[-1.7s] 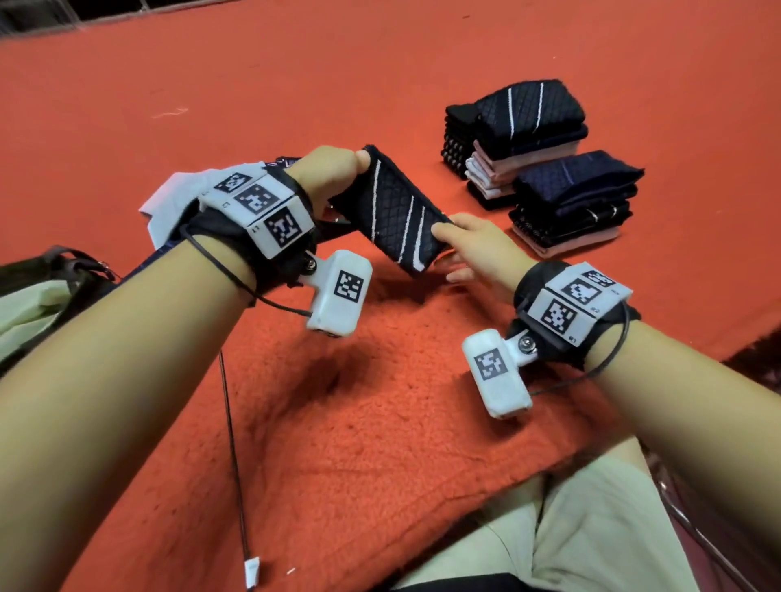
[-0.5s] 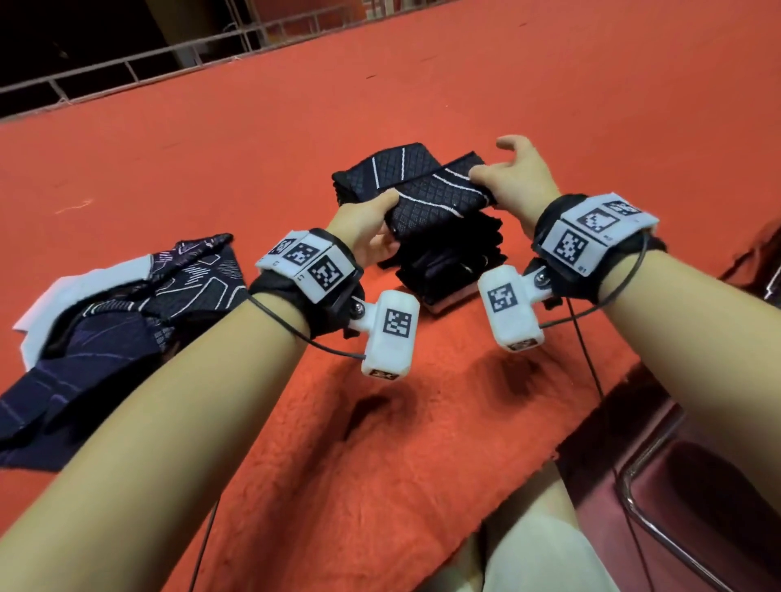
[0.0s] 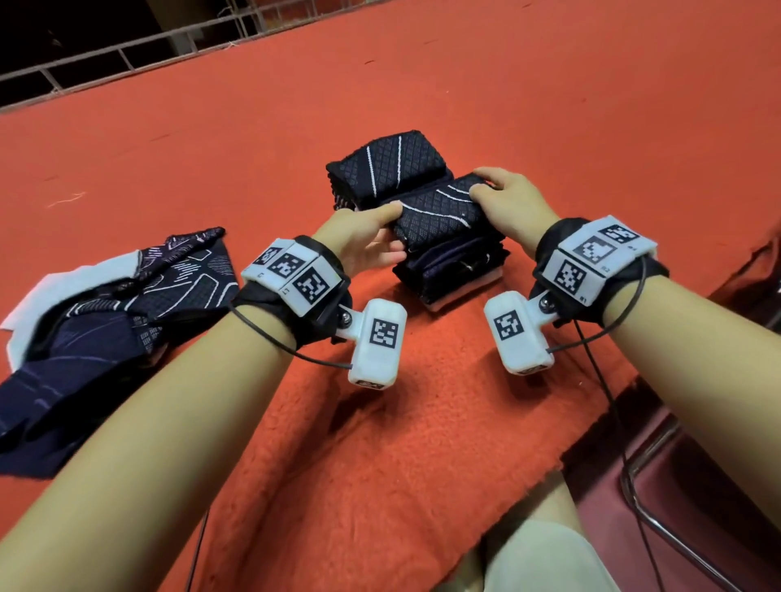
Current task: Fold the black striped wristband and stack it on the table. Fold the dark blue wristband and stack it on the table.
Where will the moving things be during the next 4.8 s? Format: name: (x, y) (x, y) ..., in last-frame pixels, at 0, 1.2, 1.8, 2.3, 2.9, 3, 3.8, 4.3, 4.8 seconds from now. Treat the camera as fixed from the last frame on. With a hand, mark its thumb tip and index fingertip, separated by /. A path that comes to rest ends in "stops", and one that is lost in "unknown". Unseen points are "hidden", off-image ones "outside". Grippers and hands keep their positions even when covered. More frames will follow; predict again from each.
black wristband with white stripes: (439, 210) (428, 221) stops
dark blue wristband with purple lines: (98, 345) (98, 345) (98, 345) (93, 355) (106, 336) (132, 321) (157, 308) (263, 346) (270, 370)
left hand: (403, 209)/(404, 218) (303, 246)/(306, 254) (37, 339)/(57, 343) (52, 393)/(45, 400) (59, 391)/(68, 411) (64, 397)/(51, 414) (21, 336)/(67, 341) (166, 391)/(162, 386) (174, 384)/(169, 387)
right hand: (474, 188)/(468, 171) (425, 182)/(420, 175) (173, 293)/(180, 297) (103, 351)/(125, 363) (110, 300)/(101, 296) (140, 275)/(129, 274) (150, 232)/(133, 239) (314, 288)/(314, 299) (324, 346)/(328, 346)

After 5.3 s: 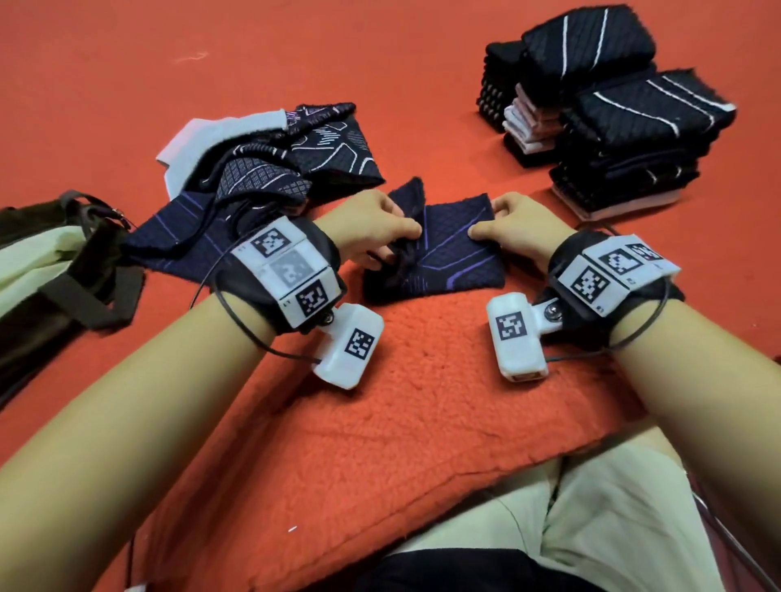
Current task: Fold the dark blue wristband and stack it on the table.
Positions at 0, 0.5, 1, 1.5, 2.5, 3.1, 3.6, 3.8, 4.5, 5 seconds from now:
dark blue wristband with purple lines: (437, 248) (440, 247) (430, 244) (394, 259) (401, 204) (443, 148) (530, 118) (604, 75) (643, 96) (632, 112)
left hand: (422, 225)/(412, 227) (423, 280)/(412, 210) (422, 294)/(411, 217) (362, 286)/(388, 249) (357, 169)/(371, 183) (385, 128)/(408, 136) (474, 108)/(464, 123) (546, 95)/(529, 109) (613, 104)/(591, 126) (594, 128)/(590, 145)
right hand: (470, 229)/(485, 220) (469, 230)/(479, 215) (442, 216)/(437, 212) (397, 224)/(378, 226) (434, 200)/(437, 182) (465, 164)/(458, 163) (552, 116)/(563, 110) (649, 66)/(659, 66) (705, 79)/(715, 43) (695, 99)/(667, 95)

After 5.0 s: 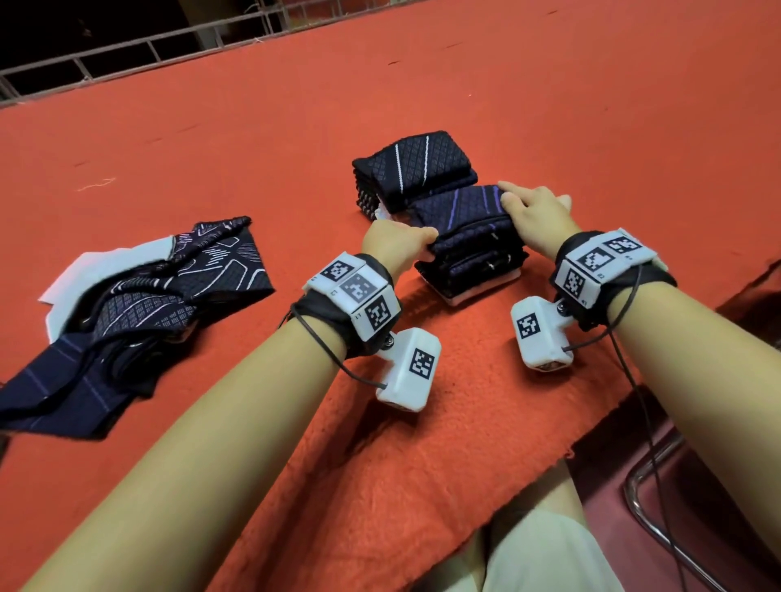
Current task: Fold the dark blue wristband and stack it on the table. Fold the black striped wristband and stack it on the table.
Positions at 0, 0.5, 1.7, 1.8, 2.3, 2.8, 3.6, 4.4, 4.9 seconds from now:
black patterned wristband with pink stripes: (144, 315) (144, 315) (144, 312) (146, 313) (165, 288) (133, 247) (186, 230) (261, 254) (281, 351)
left hand: (429, 231)/(424, 249) (418, 224)/(416, 245) (84, 347)/(66, 359) (95, 354)/(83, 350) (107, 309)/(100, 300) outside outside/(111, 177) (181, 358)/(194, 341) (160, 361)/(174, 358)
right hand: (507, 195)/(492, 190) (505, 179)/(496, 166) (156, 336)/(165, 306) (159, 344)/(160, 300) (151, 267)/(154, 266) (76, 150)/(86, 158) outside/(32, 92) (242, 136)/(238, 160) (334, 314)/(339, 319)

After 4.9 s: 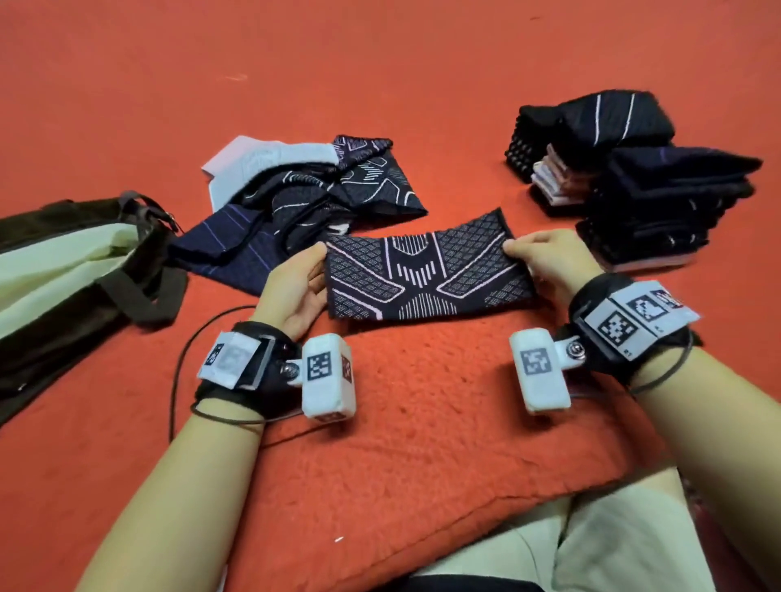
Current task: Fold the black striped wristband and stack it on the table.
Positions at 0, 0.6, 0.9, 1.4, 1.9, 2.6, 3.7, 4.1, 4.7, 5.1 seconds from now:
black patterned wristband with pink stripes: (421, 271) (409, 289) (402, 289) (402, 281) (435, 284) (417, 277) (469, 213) (532, 172) (610, 167) (590, 179)
left hand: (332, 245)/(349, 245) (349, 262)/(359, 246) (348, 261)/(358, 245) (377, 253)/(375, 262) (450, 266)/(444, 273) (459, 231)/(420, 244) (466, 168)/(467, 183) (537, 131)/(532, 155) (646, 125)/(644, 138) (624, 141)/(617, 156)
right hand: (495, 249)/(505, 253) (415, 260)/(420, 247) (402, 270)/(407, 276) (403, 301)/(398, 268) (466, 302)/(460, 270) (448, 306)/(454, 298) (541, 204)/(535, 210) (652, 122)/(652, 110) (715, 131)/(709, 107) (710, 140)/(687, 131)

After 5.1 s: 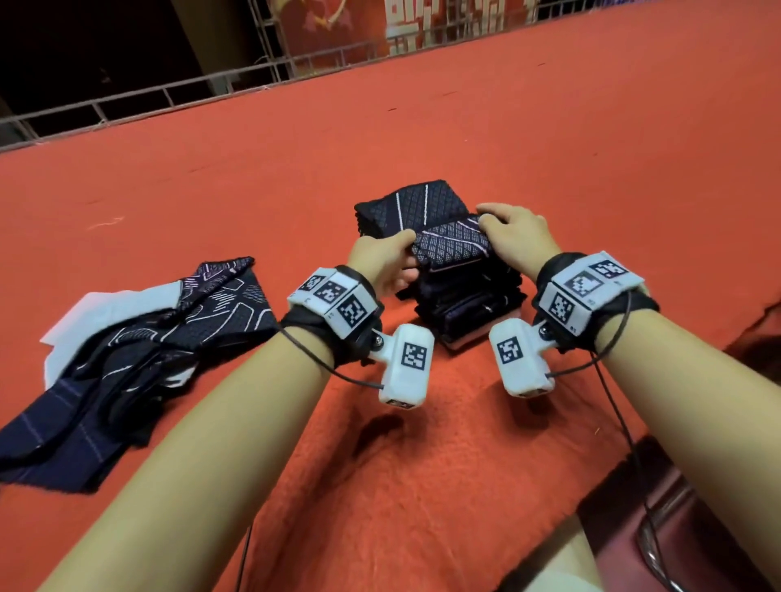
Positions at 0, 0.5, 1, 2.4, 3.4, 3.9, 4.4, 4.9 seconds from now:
black patterned wristband with pink stripes: (451, 242) (463, 247) (457, 248) (477, 228) stops
black wristband with white stripes: (140, 360) (140, 360) (140, 360) hidden (128, 363) (142, 314) (189, 280) (262, 286)
left hand: (415, 235)/(410, 251) (458, 258)/(439, 231) (450, 259)/(427, 238) (290, 286)/(303, 284) (120, 399)/(85, 407) (74, 298)/(84, 276) (143, 254)/(149, 266) (152, 337)/(143, 332)
right hand: (486, 216)/(473, 209) (476, 224)/(460, 223) (472, 224)/(469, 218) (388, 227)/(374, 219) (145, 375)/(155, 393) (116, 265)/(98, 273) (164, 159)/(140, 159) (331, 211)/(316, 218)

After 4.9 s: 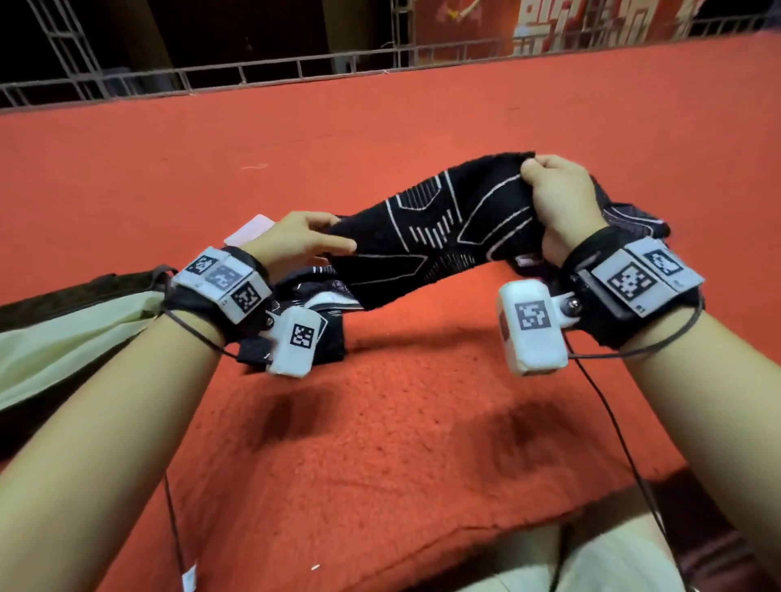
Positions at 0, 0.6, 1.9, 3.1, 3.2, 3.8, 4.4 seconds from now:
black wristband with white stripes: (433, 228) (439, 330) (397, 329) (437, 325) (438, 325) (441, 305) (510, 309)
left hand: (354, 246)/(353, 239) (378, 317)/(383, 313) (380, 307)/(380, 308) (414, 319)/(416, 322) (424, 320)/(428, 330) (434, 315)/(442, 308) (489, 289)/(479, 290)
right hand: (518, 176)/(510, 178) (507, 304)/(509, 315) (413, 345)/(417, 313) (462, 333)/(473, 309) (461, 333)/(472, 309) (461, 315)/(466, 306) (533, 320)/(528, 315)

